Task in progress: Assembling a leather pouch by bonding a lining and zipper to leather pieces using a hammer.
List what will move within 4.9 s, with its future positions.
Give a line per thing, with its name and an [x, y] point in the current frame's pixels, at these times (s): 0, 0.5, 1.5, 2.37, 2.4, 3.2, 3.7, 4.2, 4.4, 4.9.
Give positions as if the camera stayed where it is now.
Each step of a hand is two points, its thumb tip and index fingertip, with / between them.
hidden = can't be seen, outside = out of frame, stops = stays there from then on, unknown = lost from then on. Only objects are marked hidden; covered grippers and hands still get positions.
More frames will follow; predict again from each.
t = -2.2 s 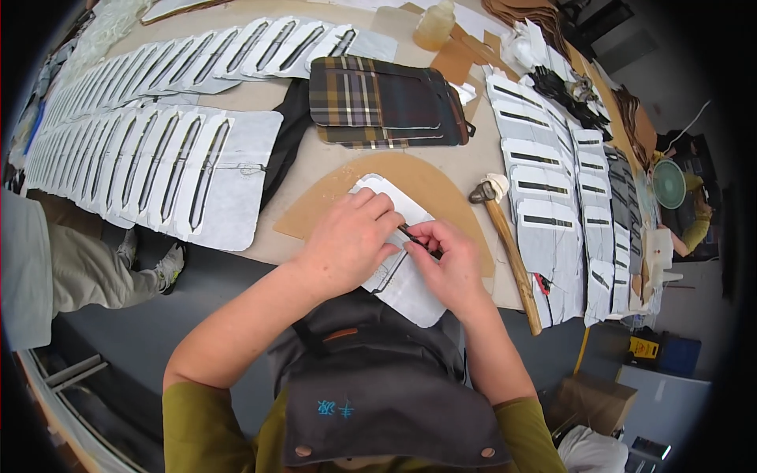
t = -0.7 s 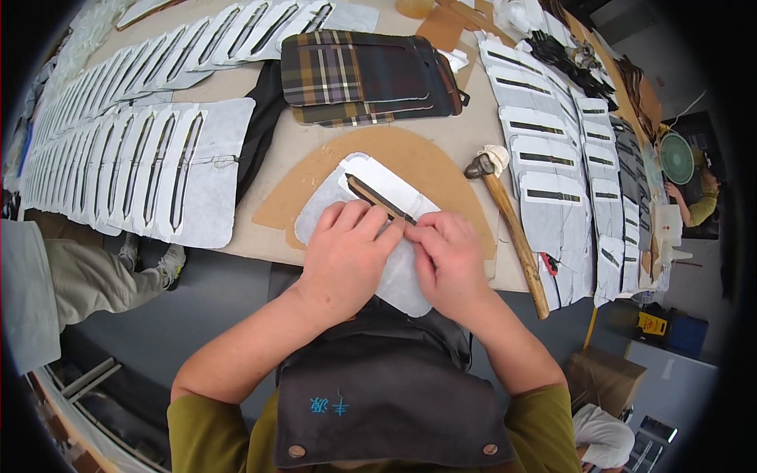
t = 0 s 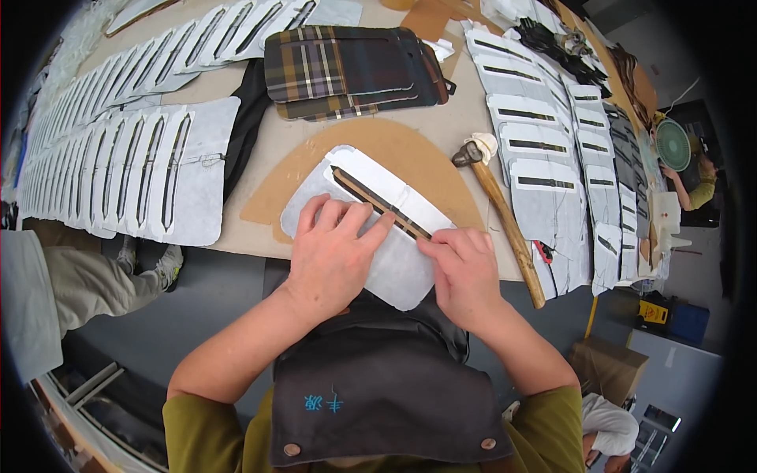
plaid fabric panel with white backing and zipper slot: [371, 227] [374, 228] [374, 226] [372, 226] [373, 226] [375, 225] [361, 222] [364, 207] [375, 138] [369, 170]
wooden-handled hammer with cloth-wrapped head: [503, 213] [503, 213] [503, 213] [520, 218] [530, 224] [507, 178] [493, 186] stops
left hand: [362, 240]/[386, 215] [360, 241]/[385, 217] [377, 242]/[382, 219] [376, 245]/[373, 228] [377, 245]/[373, 228] [385, 296]/[389, 236] [369, 281]/[392, 268] [368, 257]/[380, 243] [312, 159]/[327, 137] [326, 201]/[331, 170]
right hand: [437, 258]/[423, 243] [435, 258]/[432, 223] [406, 230]/[393, 204] [509, 232]/[489, 240] [513, 238]/[488, 248] [498, 185]/[501, 189] [368, 185]/[351, 159] [394, 173]/[375, 169] [511, 174]/[461, 163] [396, 218]/[386, 199]

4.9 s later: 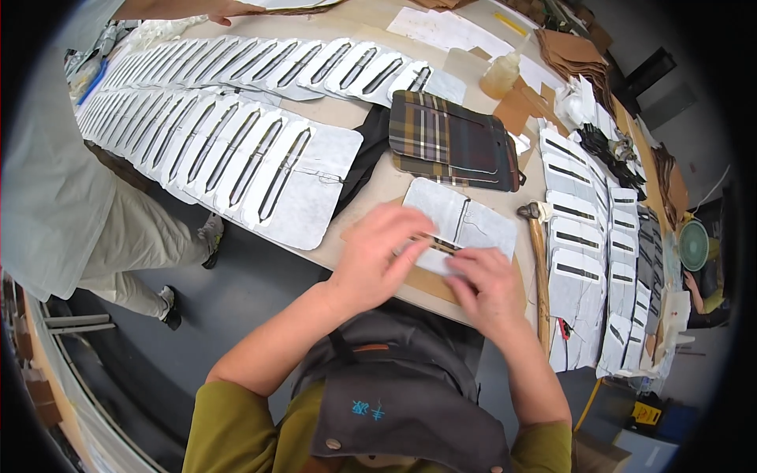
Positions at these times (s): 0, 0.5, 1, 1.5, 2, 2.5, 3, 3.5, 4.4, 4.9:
plaid fabric panel with white backing and zipper slot: [455, 231] [449, 233] [447, 234] [447, 234] [448, 240] [443, 242] [440, 239] [438, 239] [440, 250] [441, 250]
left hand: [419, 245]/[432, 222] [419, 269]/[426, 260] [409, 269]/[418, 245] [399, 266]/[399, 242] [400, 270]/[395, 247] [416, 275]/[424, 265] [412, 280]/[415, 272] [432, 293]/[432, 279] [448, 306]/[461, 286] [445, 305]/[454, 296]
right hand: [460, 274]/[459, 258] [447, 276]/[455, 260] [429, 272]/[431, 256] [418, 262]/[415, 250] [439, 281]/[447, 269] [442, 277]/[442, 269] [446, 290]/[429, 272] [453, 292]/[440, 274] [472, 306]/[477, 273] [479, 312]/[486, 294]

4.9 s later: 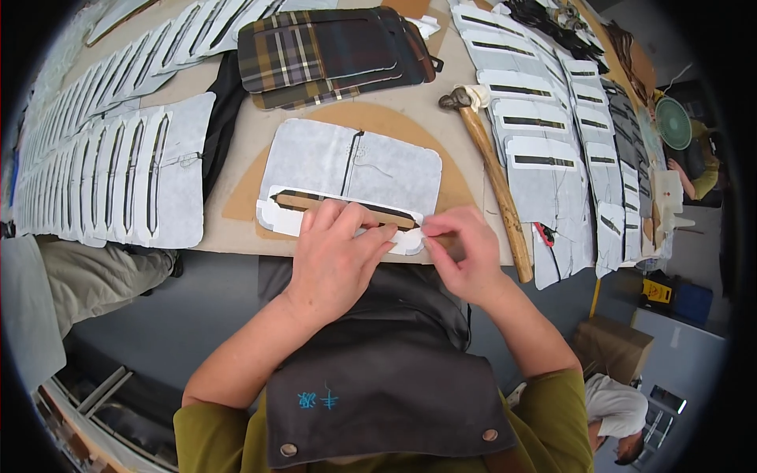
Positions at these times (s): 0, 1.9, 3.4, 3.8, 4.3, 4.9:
plaid fabric panel with white backing and zipper slot: [350, 186] [351, 186] [340, 58] [324, 55] stops
wooden-handled hammer with cloth-wrapped head: [494, 175] [428, 233] [488, 194] stops
plaid fabric panel with white backing and zipper slot: [548, 183] [548, 183] [548, 183] [552, 186] [582, 176] [555, 189]
left hand: [382, 247]/[388, 233] [290, 230]/[289, 212] [306, 65]/[297, 20] [380, 228]/[392, 207] [376, 219]/[385, 207] [374, 213]/[381, 203]
right hand: [430, 242]/[428, 220] [436, 259]/[452, 269] [512, 186]/[521, 145] [508, 221]/[504, 168] [604, 170]/[600, 156] [508, 208]/[511, 184]

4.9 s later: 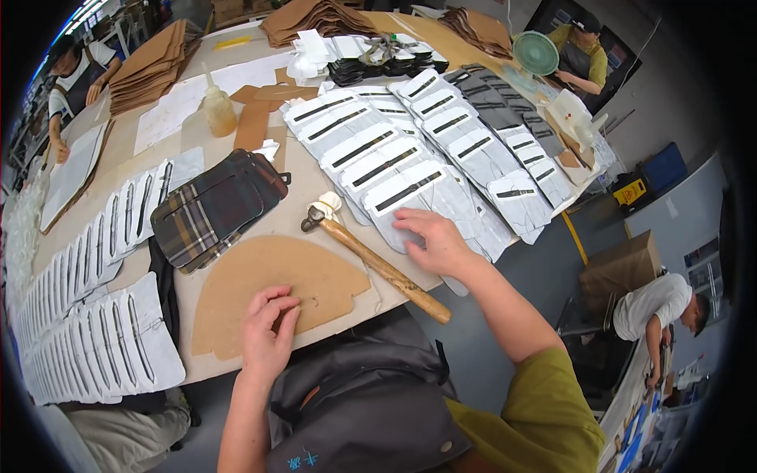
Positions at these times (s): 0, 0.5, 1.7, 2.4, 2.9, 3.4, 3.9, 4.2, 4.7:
plaid fabric panel with white backing and zipper slot: [420, 210] [438, 187] [264, 337] [262, 329] [256, 326] [251, 332] stops
left hand: [294, 311]/[295, 302] [296, 309]/[298, 302] [301, 345]/[296, 330] [317, 324]/[302, 310] [311, 327]/[302, 314] [295, 328]/[287, 316] [300, 328]/[292, 321] stops
right hand: [406, 246]/[397, 226] [465, 192]/[459, 188] [285, 305]/[283, 297] [294, 291]/[304, 293] [288, 280]/[298, 282] [287, 290]/[290, 289] [287, 302]/[286, 289] [294, 310]/[291, 291] [307, 289]/[301, 269]

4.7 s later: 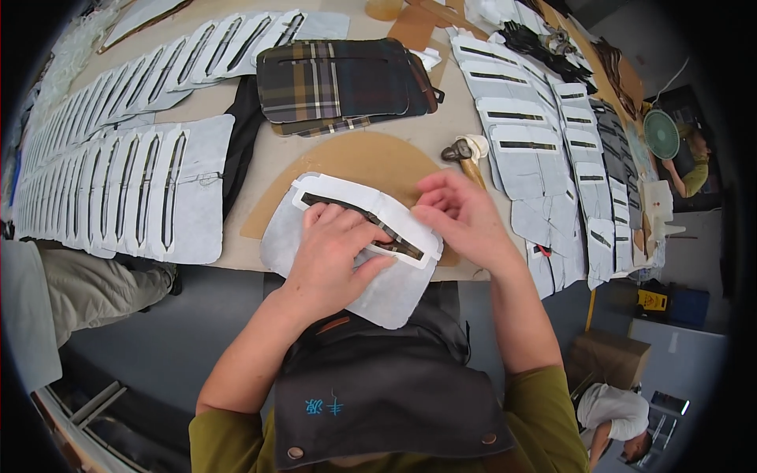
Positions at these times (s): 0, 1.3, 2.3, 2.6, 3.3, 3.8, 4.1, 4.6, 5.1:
plaid fabric panel with white backing and zipper slot: [352, 246] [347, 242] [390, 243] [390, 245] [396, 243] [388, 246] [390, 246] [388, 243] [379, 242]
left hand: [384, 259]/[382, 246] [380, 257]/[377, 253] [332, 250]/[338, 218] [339, 252]/[342, 220] [339, 229]/[351, 198] [327, 225]/[344, 228] [325, 224]/[335, 228] [318, 245]/[331, 234] [340, 218]/[352, 186]
right hand: [416, 219]/[417, 194] [431, 253]/[431, 256] [409, 245]/[406, 226] [360, 247]/[362, 239] [360, 242]/[370, 238] [360, 241]/[366, 234] [360, 236]/[365, 231] [362, 238]/[369, 234] [362, 213]/[369, 210]

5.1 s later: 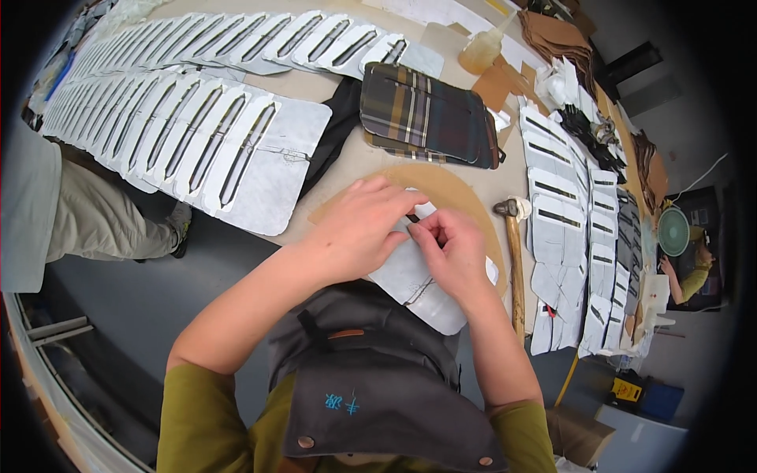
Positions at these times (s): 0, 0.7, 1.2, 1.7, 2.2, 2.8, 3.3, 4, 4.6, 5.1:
plaid fabric panel with white backing and zipper slot: [423, 265] [420, 263] [424, 262] [425, 263] [421, 265] [422, 266] [422, 265] [423, 265] [425, 264] [440, 196]
left hand: [399, 234]/[420, 209] [396, 245]/[405, 221] [411, 255]/[425, 242] [415, 277]/[425, 247] [420, 276]/[433, 258] [413, 279]/[437, 261] [414, 281]/[436, 262] [392, 261]/[403, 239] [392, 258]/[400, 231] [406, 267]/[416, 245]
right hand: [413, 236]/[421, 235] [443, 266]/[445, 253] [446, 268]/[437, 254] [446, 279]/[439, 257] [462, 298]/[454, 278] [470, 302]/[468, 282] [465, 302]/[463, 279] [434, 256]/[432, 231] [426, 221]/[433, 198] [493, 191]/[493, 192]

